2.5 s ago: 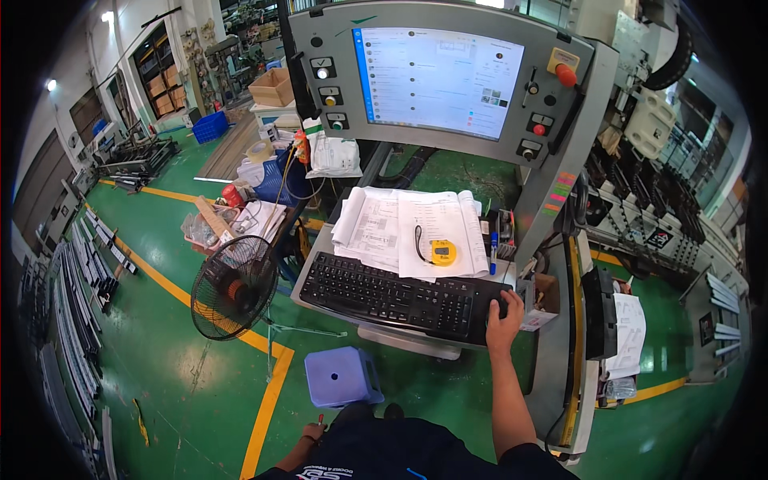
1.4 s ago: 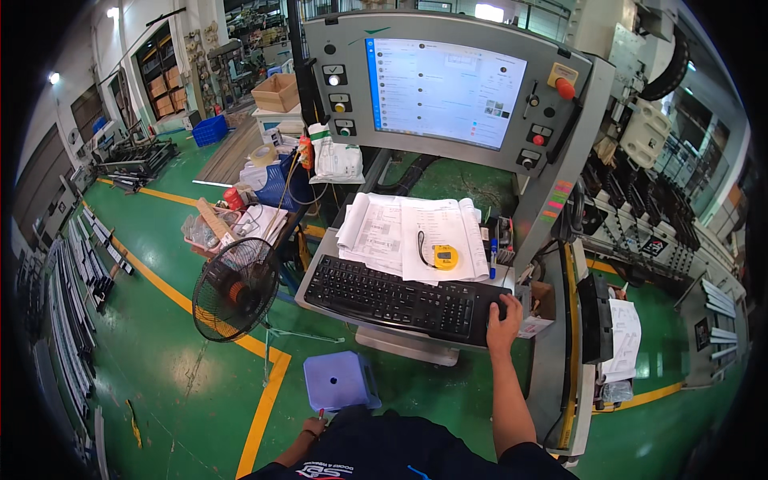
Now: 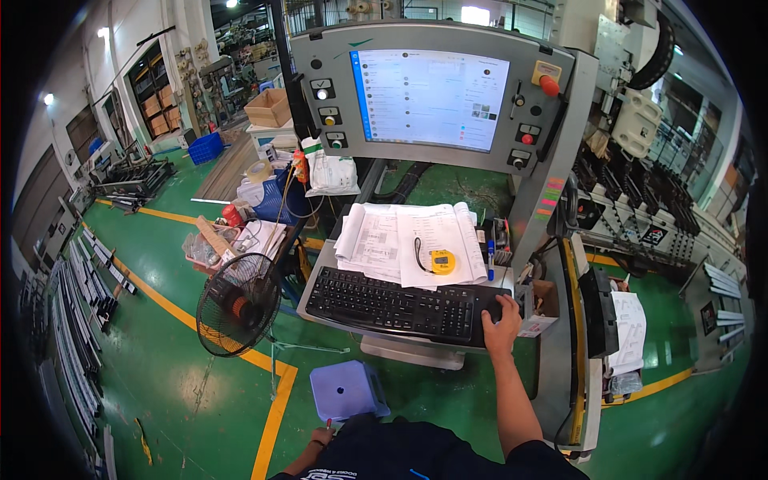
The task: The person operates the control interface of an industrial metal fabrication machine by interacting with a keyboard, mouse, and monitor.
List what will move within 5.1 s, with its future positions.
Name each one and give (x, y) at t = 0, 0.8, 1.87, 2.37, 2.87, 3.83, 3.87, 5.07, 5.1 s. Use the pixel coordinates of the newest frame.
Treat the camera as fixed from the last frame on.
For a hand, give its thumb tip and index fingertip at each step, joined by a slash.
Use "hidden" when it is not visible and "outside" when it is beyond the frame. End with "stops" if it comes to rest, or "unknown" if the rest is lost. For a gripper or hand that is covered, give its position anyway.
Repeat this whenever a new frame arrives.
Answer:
red pen: (328, 425) (329, 424) (330, 422) (330, 423) (330, 422) (329, 421) (329, 420) (403, 338) (409, 334)
left hand: (338, 428)/(334, 433) (338, 428)/(335, 432) (339, 426)/(334, 433) (338, 425)/(334, 433) (340, 425)/(335, 432) (338, 424)/(334, 431) (338, 423)/(335, 430) (372, 350)/(375, 343) (368, 346)/(371, 337)
right hand: (486, 313)/(499, 298) (487, 316)/(498, 299) (487, 315)/(498, 299) (486, 314)/(499, 298) (488, 311)/(500, 298) (487, 313)/(499, 298) (487, 313)/(499, 298) (396, 328)/(389, 330) (399, 327)/(393, 331)

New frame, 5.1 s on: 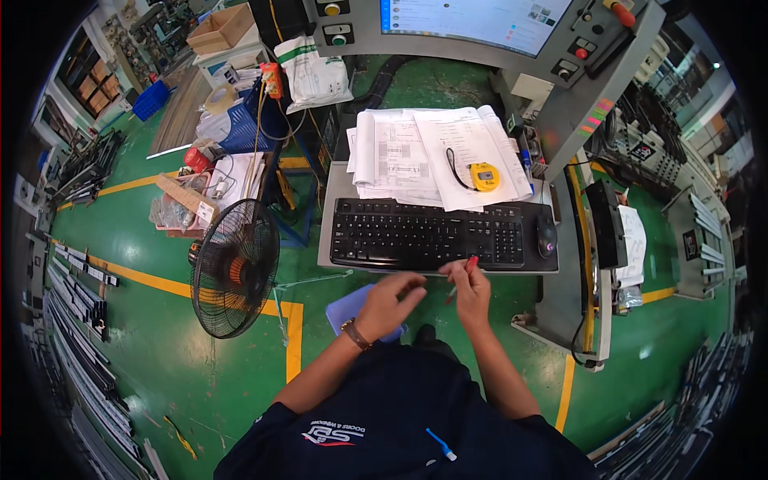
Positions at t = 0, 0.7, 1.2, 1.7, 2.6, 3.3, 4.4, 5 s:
red pen: (466, 270) (427, 272) (427, 249) (415, 263) hidden (398, 271) (420, 264) (425, 248)
left hand: (421, 291)/(420, 279) (380, 270)/(372, 240) (380, 270)/(356, 232) (375, 269)/(349, 240) (373, 269)/(353, 234) (377, 269)/(358, 225) stops
right hand: (454, 263)/(445, 267) (425, 270)/(420, 247) (421, 249)/(420, 228) (411, 261)/(405, 246) unknown

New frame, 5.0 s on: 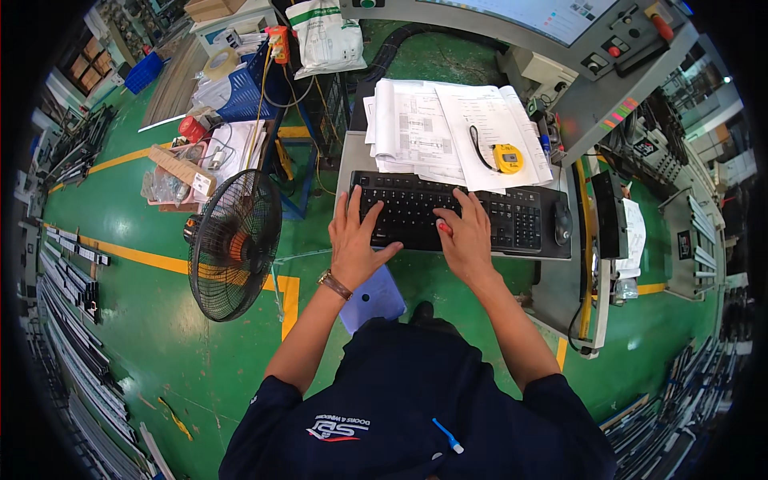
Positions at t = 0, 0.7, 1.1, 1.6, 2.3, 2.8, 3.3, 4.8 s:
red pen: (444, 227) (433, 244) (422, 247) (412, 231) (455, 231) (427, 238) (437, 256) (474, 248)
left hand: (394, 247)/(379, 203) (392, 245)/(370, 207) (393, 245)/(367, 206) (392, 247)/(370, 209) (394, 245)/(371, 209) (393, 246)/(365, 206) (395, 246)/(368, 197) (394, 248)/(370, 189)
right hand: (442, 227)/(438, 212) (431, 242)/(428, 226) (421, 242)/(413, 227) (412, 233)/(405, 216) (453, 231)/(456, 208) (426, 236)/(425, 213) (434, 252)/(431, 232) (470, 243)/(469, 225)

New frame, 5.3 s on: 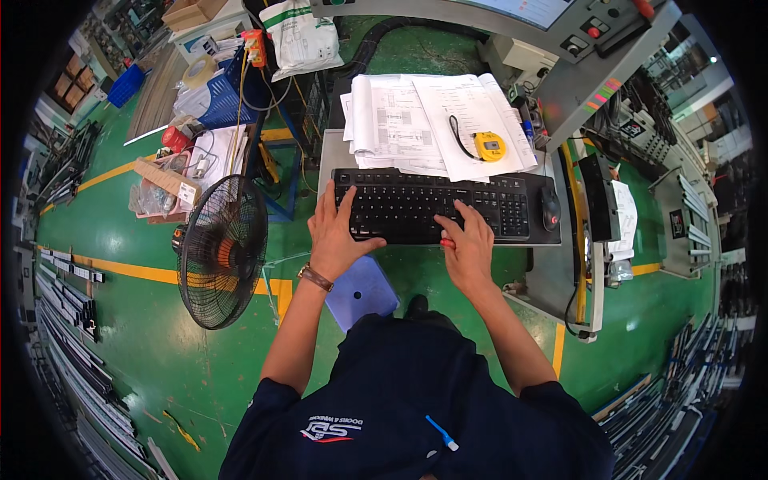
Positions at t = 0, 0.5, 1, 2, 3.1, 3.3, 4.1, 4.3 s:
red pen: (448, 242) (422, 218) (422, 231) (420, 257) (416, 241) (440, 236) (462, 238) (462, 238)
left hand: (380, 244)/(352, 187) (380, 244)/(351, 187) (379, 245)/(351, 187) (380, 244)/(346, 205) stops
right hand: (446, 238)/(441, 219) (423, 218)/(418, 195) unknown

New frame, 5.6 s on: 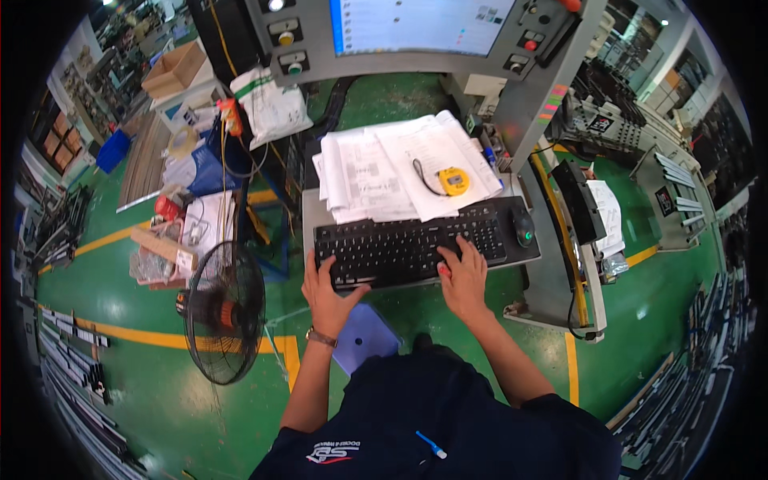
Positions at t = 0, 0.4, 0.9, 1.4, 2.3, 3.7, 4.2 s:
red pen: (444, 272) (445, 270) (444, 270) (440, 285) (388, 332) (377, 369) (375, 375)
left hand: (365, 288)/(331, 257) (386, 288)/(373, 259) (402, 287)/(389, 251) (408, 298)/(398, 276) (392, 344)/(389, 347) (380, 363)/(385, 376) (378, 368)/(378, 383)
right hand: (441, 268)/(442, 249) (442, 267)/(443, 248) (441, 266)/(442, 247) (425, 277)/(423, 261) (507, 239)/(520, 216) (503, 225)/(512, 206) (503, 224)/(512, 206)

